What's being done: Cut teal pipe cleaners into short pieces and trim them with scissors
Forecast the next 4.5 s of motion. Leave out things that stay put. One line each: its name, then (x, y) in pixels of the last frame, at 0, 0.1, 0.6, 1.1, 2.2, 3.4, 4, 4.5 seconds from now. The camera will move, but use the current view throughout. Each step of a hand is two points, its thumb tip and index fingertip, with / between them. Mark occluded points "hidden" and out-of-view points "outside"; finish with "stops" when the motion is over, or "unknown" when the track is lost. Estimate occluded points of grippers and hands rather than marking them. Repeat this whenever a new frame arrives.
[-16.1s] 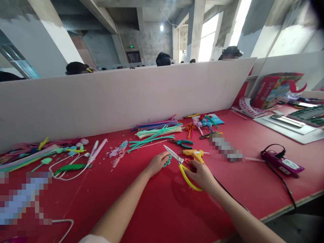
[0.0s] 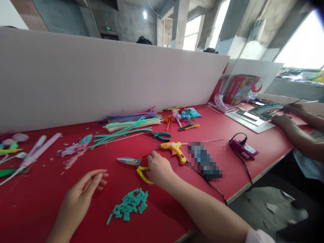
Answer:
scissors with yellow and red handles: (140, 164) (140, 162) (145, 148) (146, 149) (146, 153) (138, 163) (145, 172) (145, 177)
pile of short teal pipe cleaner pieces: (130, 204) (130, 204) (143, 203) (132, 188) (124, 198) stops
short teal pipe cleaner piece: hidden hidden hidden hidden hidden hidden (119, 170) (111, 167)
left hand: (101, 177)/(104, 173) (104, 178)/(107, 173) (151, 209)/(147, 181) (137, 183)/(137, 168) (103, 203)/(101, 206) (136, 178)/(137, 178) (116, 172)/(115, 172) (110, 172)/(113, 171)
right hand: (148, 170)/(149, 163) (147, 171)/(149, 163) (150, 158)/(153, 153) (151, 159)/(153, 153) (147, 162)/(152, 163) (138, 175)/(142, 169) (145, 182)/(153, 177) (144, 189)/(153, 184)

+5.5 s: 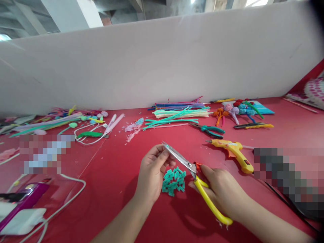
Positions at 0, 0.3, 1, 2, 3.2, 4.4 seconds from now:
scissors with yellow and red handles: (195, 171) (196, 168) (208, 152) (197, 165) (195, 169) (203, 153)
short teal pipe cleaner piece: (166, 148) (167, 148) (196, 172) (170, 148) (165, 147) (193, 168)
left hand: (168, 152)/(170, 152) (168, 151)/(169, 150) (196, 170)/(198, 176) (171, 153)/(171, 151) (169, 153)/(170, 150) (194, 170)/(193, 171)
right hand: (195, 184)/(206, 184) (196, 176)/(206, 179) (199, 167)/(198, 173) (198, 175)/(207, 175) (195, 178)/(207, 179) (197, 167)/(199, 170)

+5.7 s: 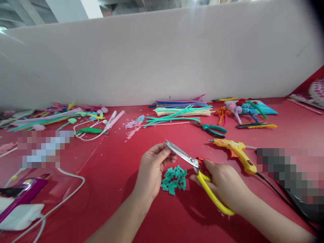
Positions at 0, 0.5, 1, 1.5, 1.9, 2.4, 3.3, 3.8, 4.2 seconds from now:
scissors with yellow and red handles: (197, 167) (197, 167) (201, 155) (208, 154) (201, 161) (198, 166) (199, 166) (203, 156) (204, 157)
short teal pipe cleaner piece: (168, 144) (168, 145) (183, 154) (198, 172) (178, 151) (170, 146) (168, 146) (174, 148) (194, 168)
left hand: (170, 150)/(172, 149) (170, 150)/(172, 149) (182, 157)/(185, 159) (199, 172)/(200, 176) (181, 156)/(180, 155) (171, 151)/(174, 151) (171, 150)/(173, 150) (176, 152)/(176, 153) (196, 170)/(197, 173)
right hand: (197, 176)/(210, 178) (198, 176)/(210, 179) (198, 164)/(206, 167) (203, 171)/(206, 175) (199, 172)/(209, 169) (198, 175)/(210, 176) (199, 175)/(211, 176) (201, 166)/(209, 170) (199, 168)/(200, 169)

